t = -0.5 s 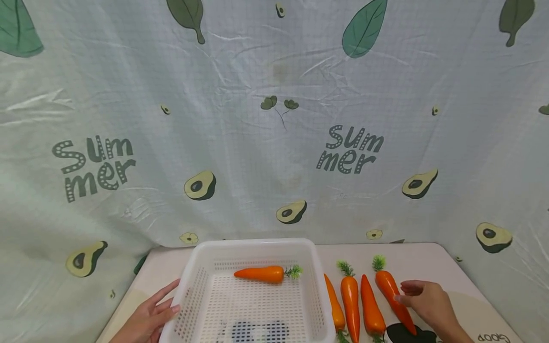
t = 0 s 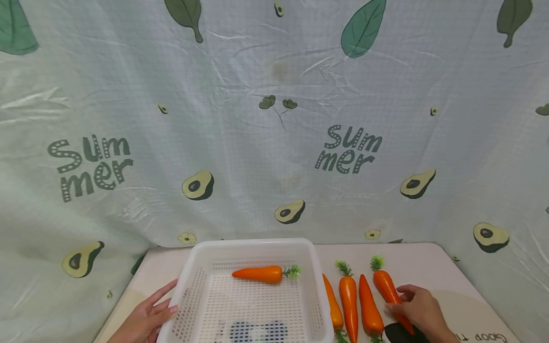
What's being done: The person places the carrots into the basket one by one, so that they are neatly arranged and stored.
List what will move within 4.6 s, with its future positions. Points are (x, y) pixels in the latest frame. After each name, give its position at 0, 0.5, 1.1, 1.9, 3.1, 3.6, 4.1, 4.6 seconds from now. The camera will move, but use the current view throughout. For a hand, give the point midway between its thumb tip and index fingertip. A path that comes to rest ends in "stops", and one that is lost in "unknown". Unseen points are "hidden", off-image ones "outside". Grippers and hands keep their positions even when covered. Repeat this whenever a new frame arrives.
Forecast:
orange toy carrot with green leaves: (391, 298) (389, 296) (391, 294) (389, 286) (384, 279) (381, 278) (374, 276) (366, 275)
right hand: (389, 299) (387, 301) (388, 297) (386, 289) (381, 282) (377, 280) (371, 279) (363, 278)

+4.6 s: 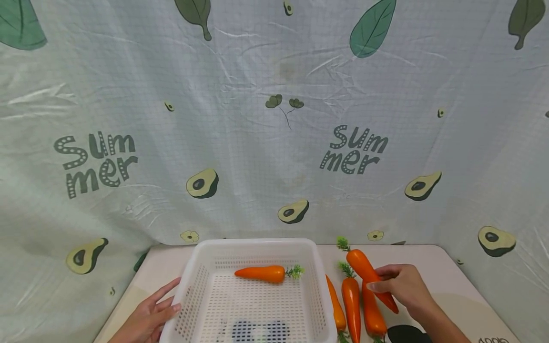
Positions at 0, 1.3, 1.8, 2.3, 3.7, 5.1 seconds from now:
orange toy carrot with green leaves: (370, 276) (348, 268) (341, 266) (334, 265) (309, 262) (280, 265)
right hand: (367, 279) (346, 271) (340, 270) (333, 269) (307, 265) (279, 271)

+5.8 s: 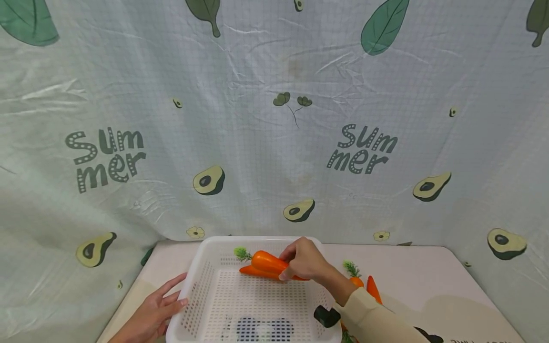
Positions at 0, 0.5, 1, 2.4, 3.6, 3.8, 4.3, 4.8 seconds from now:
orange toy carrot with green leaves: (275, 266) (269, 266) (264, 268) (257, 270) (258, 275) (258, 277) (258, 280) (262, 283)
right hand: (275, 270) (268, 270) (264, 271) (259, 273) (260, 278) (260, 280) (261, 282) (265, 265)

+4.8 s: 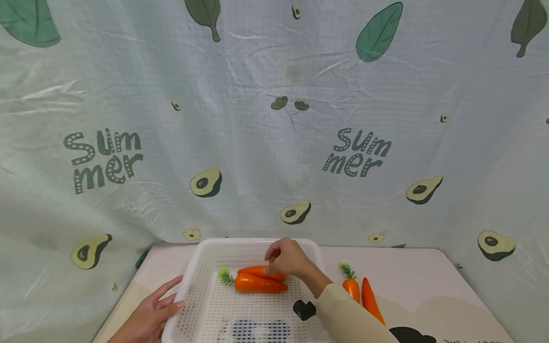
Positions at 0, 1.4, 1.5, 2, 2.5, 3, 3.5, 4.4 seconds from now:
right hand: (262, 267) (300, 261) (301, 261) (308, 262) (317, 265) (327, 268) (335, 271) (350, 283)

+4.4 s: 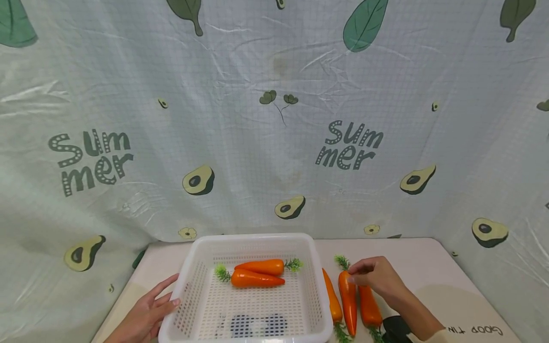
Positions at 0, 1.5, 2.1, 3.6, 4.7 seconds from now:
orange toy carrot with green leaves: (369, 305) (366, 302) (367, 299) (356, 285) (347, 279)
right hand: (345, 275) (358, 298) (361, 296) (350, 281) (339, 274)

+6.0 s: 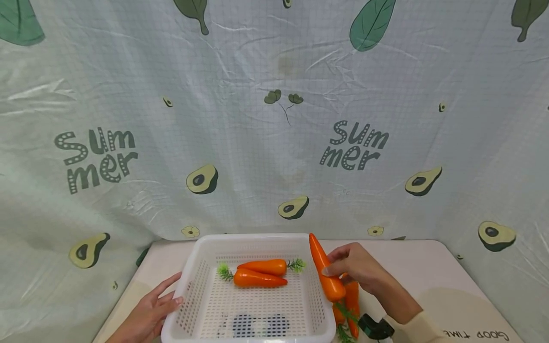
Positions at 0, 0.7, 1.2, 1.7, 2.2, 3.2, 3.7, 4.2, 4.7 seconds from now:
orange toy carrot with green leaves: (327, 272) (312, 266) (301, 265) (289, 264) (280, 265) (264, 274) (259, 275) (257, 277) (255, 278)
right hand: (319, 266) (306, 262) (294, 260) (282, 263) (274, 266) (257, 272) (254, 274) (251, 277) (249, 279)

